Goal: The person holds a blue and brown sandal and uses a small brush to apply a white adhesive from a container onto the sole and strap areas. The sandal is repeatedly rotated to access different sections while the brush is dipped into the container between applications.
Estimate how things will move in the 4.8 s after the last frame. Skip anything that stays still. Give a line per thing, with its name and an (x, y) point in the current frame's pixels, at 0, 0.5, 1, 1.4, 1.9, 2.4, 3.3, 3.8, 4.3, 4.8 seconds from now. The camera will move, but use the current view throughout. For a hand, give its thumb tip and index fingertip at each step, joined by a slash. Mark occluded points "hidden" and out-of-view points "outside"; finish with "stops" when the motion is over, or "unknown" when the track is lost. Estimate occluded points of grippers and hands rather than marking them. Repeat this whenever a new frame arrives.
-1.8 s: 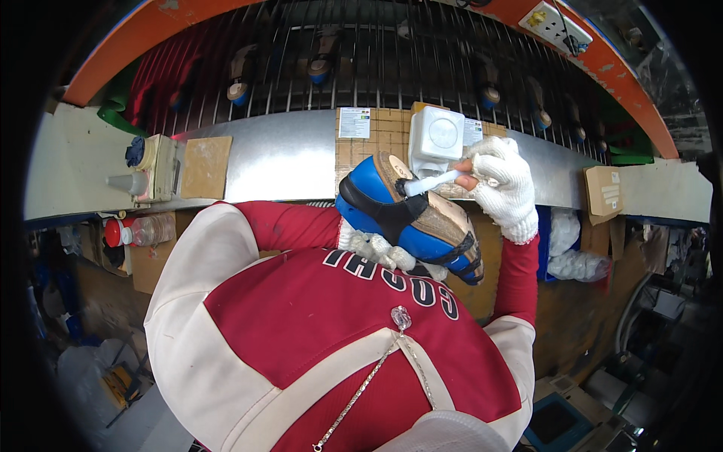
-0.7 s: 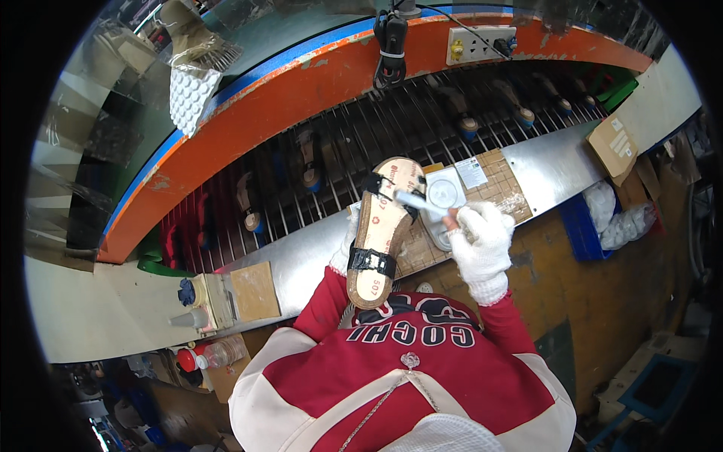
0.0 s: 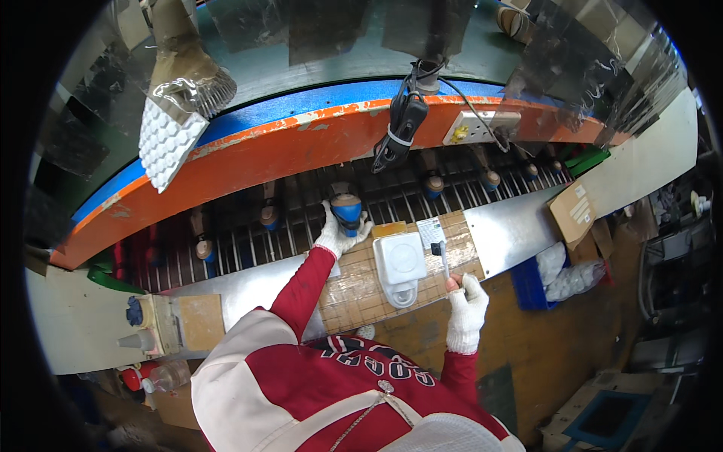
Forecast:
small white-handled glue brush: (443, 260) (455, 224) (452, 238) (449, 251) (444, 270) (420, 300) (415, 299) (406, 329) (413, 279) (420, 290)
black-strapped sandal on blue last: (432, 177) (432, 177) (434, 182) (436, 185) (372, 299) (290, 313) (333, 318) (374, 326) (371, 338) (377, 328)
left hand: (321, 203)/(356, 208) (341, 209)/(355, 206) (302, 251)/(327, 252) (288, 256)/(312, 255) (371, 315)/(386, 286) (255, 333)/(270, 297) (277, 305)/(287, 263) (369, 305)/(353, 300) (365, 318)/(365, 322) (369, 305)/(372, 309)
right hand: (447, 281)/(448, 279) (455, 243)/(449, 251) (429, 181)/(436, 183) (438, 171)/(442, 173) (425, 311)/(441, 303) (431, 313)/(434, 313) (425, 313)/(423, 313) (419, 348)/(423, 338) (430, 304)/(438, 294) (440, 302)/(446, 292)

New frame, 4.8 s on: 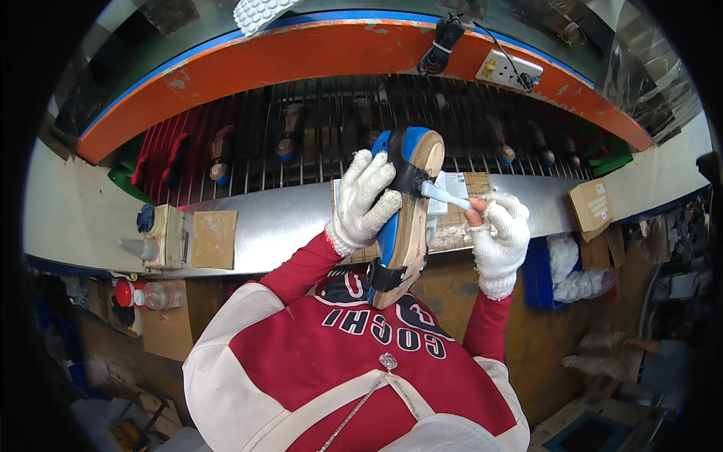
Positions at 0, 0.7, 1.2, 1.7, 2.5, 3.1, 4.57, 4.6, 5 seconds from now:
small white-handled glue brush: (446, 197) (441, 222) (455, 215) (439, 235) (429, 234) (431, 221) (453, 197) (453, 197) (455, 205)
black-strapped sandal on blue last: (402, 215) (413, 196) (417, 193) (409, 201) (391, 199) (390, 202) (420, 237) stops
left hand: (394, 206)/(401, 195) (406, 182)/(410, 162) (416, 187)/(412, 156) (398, 192)/(406, 156) (384, 193)/(386, 151) (376, 194)/(374, 151) (411, 289)/(436, 249) (411, 290)/(436, 251) (408, 291)/(433, 258)
right hand: (464, 215)/(472, 201) (456, 238)/(467, 225) (466, 232)/(476, 225) (447, 257)/(447, 252) (441, 252)/(445, 245) (441, 243)/(449, 236) (457, 205)/(462, 192) (458, 205)/(463, 191) (461, 216)/(464, 207)

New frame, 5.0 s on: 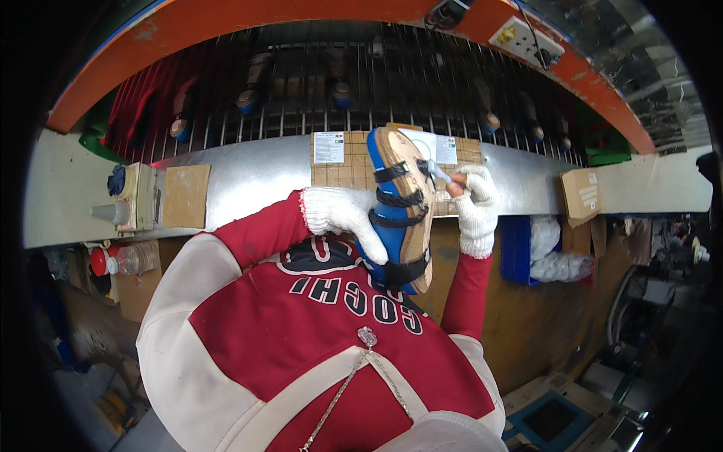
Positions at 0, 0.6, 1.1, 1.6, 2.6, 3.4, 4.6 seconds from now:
small white-handled glue brush: (441, 174) (415, 207) (411, 211) (417, 176) (400, 135) (395, 174) (389, 163)
black-strapped sandal on blue last: (400, 210) (294, 180) (266, 174) (354, 174) (344, 183) (342, 195) (336, 190)
left hand: (380, 268)/(411, 230) (227, 165)/(335, 150) (237, 144)/(289, 136) (341, 160)/(355, 147) (348, 187)/(355, 159) (340, 164)/(354, 160) (332, 161)/(343, 154)
right hand: (446, 187)/(450, 178) (423, 225)/(428, 224) (423, 226)/(423, 225) (434, 206)/(445, 196) (417, 158)/(424, 147) (418, 188)/(423, 176) (410, 191)/(421, 182)

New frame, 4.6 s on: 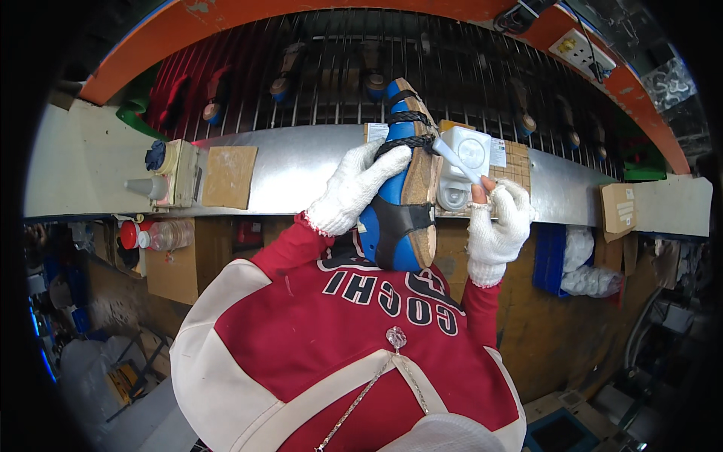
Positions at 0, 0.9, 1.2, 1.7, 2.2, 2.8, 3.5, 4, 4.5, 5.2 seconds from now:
small white-handled glue brush: (455, 159) (449, 188) (452, 195) (458, 185) (457, 194) (461, 194) (473, 178) (460, 218) (451, 202) (462, 190)
black-strapped sandal on blue last: (404, 181) (409, 162) (409, 155) (416, 153) (416, 159) (422, 163) (421, 171) (406, 163) (400, 160) (410, 173)
left hand: (405, 150)/(410, 145) (418, 132)/(418, 126) (418, 126)/(416, 118) (430, 130)/(421, 118) (426, 130)/(424, 121) (434, 138)/(432, 129) (414, 135)/(404, 126) (411, 136)/(390, 117) (409, 137)/(384, 114) (406, 130)/(428, 147)
right hand: (474, 189)/(485, 181) (473, 206)/(481, 196) (471, 211)/(480, 198) (482, 202)/(491, 189) (475, 208)/(482, 195) (485, 210)/(491, 196) (481, 203)/(483, 196) (480, 238)/(483, 231) (472, 219)/(480, 207) (474, 204)/(482, 191)

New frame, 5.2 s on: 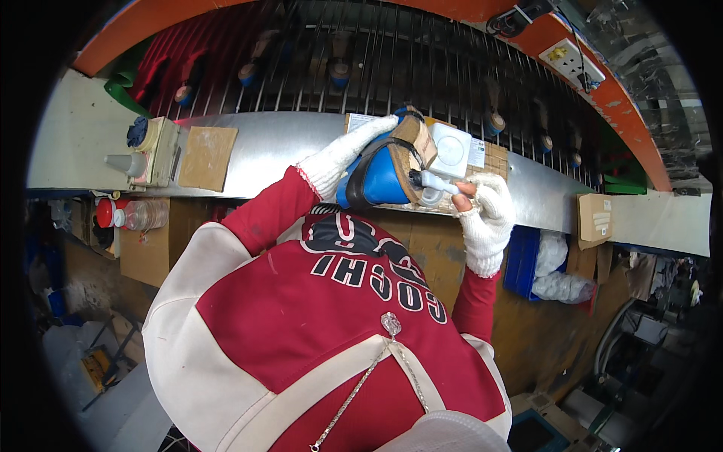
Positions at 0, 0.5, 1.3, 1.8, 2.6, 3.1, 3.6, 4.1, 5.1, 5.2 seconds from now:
small white-handled glue brush: (438, 183) (414, 176) (403, 190) (457, 117) (444, 84) (522, 149) (505, 131) (512, 136) (533, 155) (520, 170)
black-strapped sandal on blue last: (387, 164) (380, 192) (380, 139) (396, 157) (378, 143) (386, 107) (399, 95) (401, 85) (409, 58) (409, 58)
silver-strapped sandal on light blue last: (495, 111) (495, 111) (495, 111) (495, 111) (495, 111) (495, 111) (506, 88) (512, 85) (539, 68) (501, 105)
left hand: (387, 121)/(408, 140) (392, 195)/(411, 208) (368, 102)/(392, 107) (393, 136)/(405, 125) (377, 147)/(366, 125) (371, 89)/(385, 103) (381, 89)/(407, 108) (380, 90)/(401, 98) (428, 144)/(441, 148) (431, 169)/(446, 167)
right hand: (450, 198)/(458, 186) (434, 183)/(437, 168) (426, 208)/(435, 204) (468, 144)/(474, 141) (413, 108)/(432, 115) (497, 156)/(496, 158) (489, 125)/(488, 133) (483, 131)/(486, 134) (499, 181)/(510, 173) (482, 205)/(493, 192)

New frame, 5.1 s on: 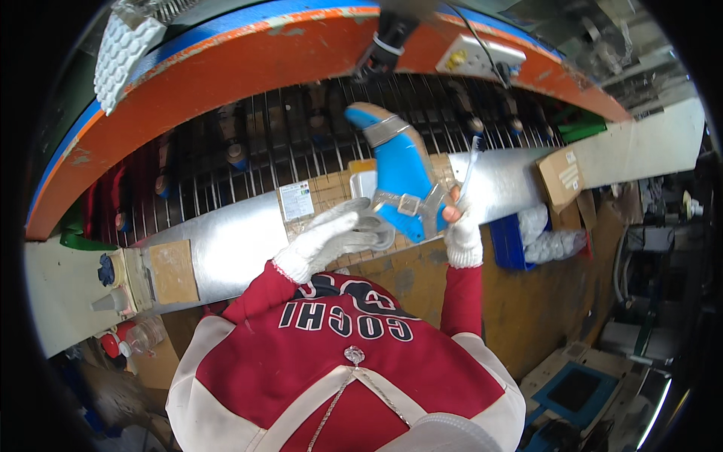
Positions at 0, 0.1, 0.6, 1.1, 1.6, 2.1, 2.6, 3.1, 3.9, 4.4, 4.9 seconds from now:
small white-handled glue brush: (470, 167) (458, 195) (393, 247) (393, 240) (380, 245) (360, 214) (356, 237) (355, 251) (363, 253) (370, 276) (389, 234)
silver-strapped sandal on light blue last: (401, 172) (369, 213) (237, 258) (228, 287) (311, 263) (314, 278) (315, 264) (313, 243) (321, 238) (332, 225) (336, 225)
left hand: (349, 217)/(369, 204) (359, 247)/(379, 225) (274, 288)/(224, 223) (189, 271)/(238, 256) (305, 250)/(278, 241) (321, 271)/(291, 262) (321, 263)/(286, 240) (295, 237)/(256, 199) (320, 230)/(292, 220) (332, 214)/(307, 200) (329, 206)/(312, 193)
right hand: (440, 212)/(452, 193) (427, 250)/(438, 224) (407, 260)/(410, 261) (405, 248)/(406, 250) (398, 268)/(405, 259) (384, 241)/(396, 229) (383, 250)/(391, 237) (379, 275)/(385, 265) (381, 271)/(391, 260) (386, 285)/(399, 280) (404, 262)/(413, 254)

